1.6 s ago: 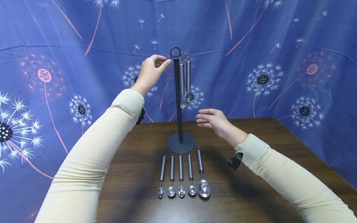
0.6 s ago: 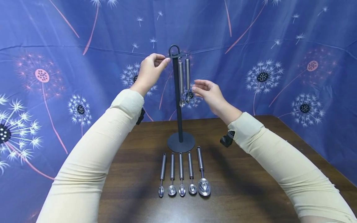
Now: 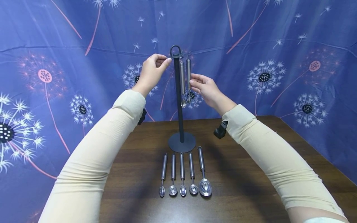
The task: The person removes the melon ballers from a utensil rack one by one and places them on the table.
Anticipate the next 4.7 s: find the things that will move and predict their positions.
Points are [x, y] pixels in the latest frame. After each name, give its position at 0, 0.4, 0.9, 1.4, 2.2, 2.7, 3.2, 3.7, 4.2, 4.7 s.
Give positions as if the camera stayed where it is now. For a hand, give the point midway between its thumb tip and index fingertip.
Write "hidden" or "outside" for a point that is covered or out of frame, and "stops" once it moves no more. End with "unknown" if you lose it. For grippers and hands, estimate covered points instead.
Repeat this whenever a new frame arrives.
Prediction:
steel melon baller with round scoop: [189, 79] [189, 80] [192, 79] [197, 84] [207, 106] [211, 119] [214, 135] [216, 148] [214, 162] [214, 168]
right hand: [194, 77] [192, 78] [195, 77] [200, 82] [210, 104] [214, 118] [216, 134] [218, 145] [217, 159] [217, 166]

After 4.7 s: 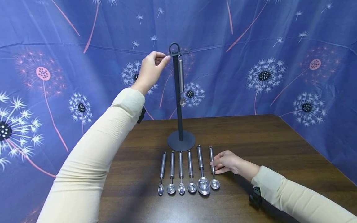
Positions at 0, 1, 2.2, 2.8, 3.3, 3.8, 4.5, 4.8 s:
right hand: [216, 164] [215, 167] [215, 144] [208, 126] [201, 109] [195, 89] [188, 79] [188, 80]

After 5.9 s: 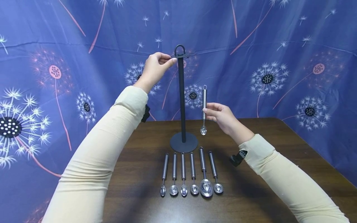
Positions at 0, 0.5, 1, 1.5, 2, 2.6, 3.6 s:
steel melon baller with oval scoop: [204, 110] [213, 125] [219, 142] [223, 157] [225, 167] [225, 170] [224, 170]
right hand: [208, 107] [216, 122] [223, 140] [225, 155] [227, 165] [228, 169] [228, 168]

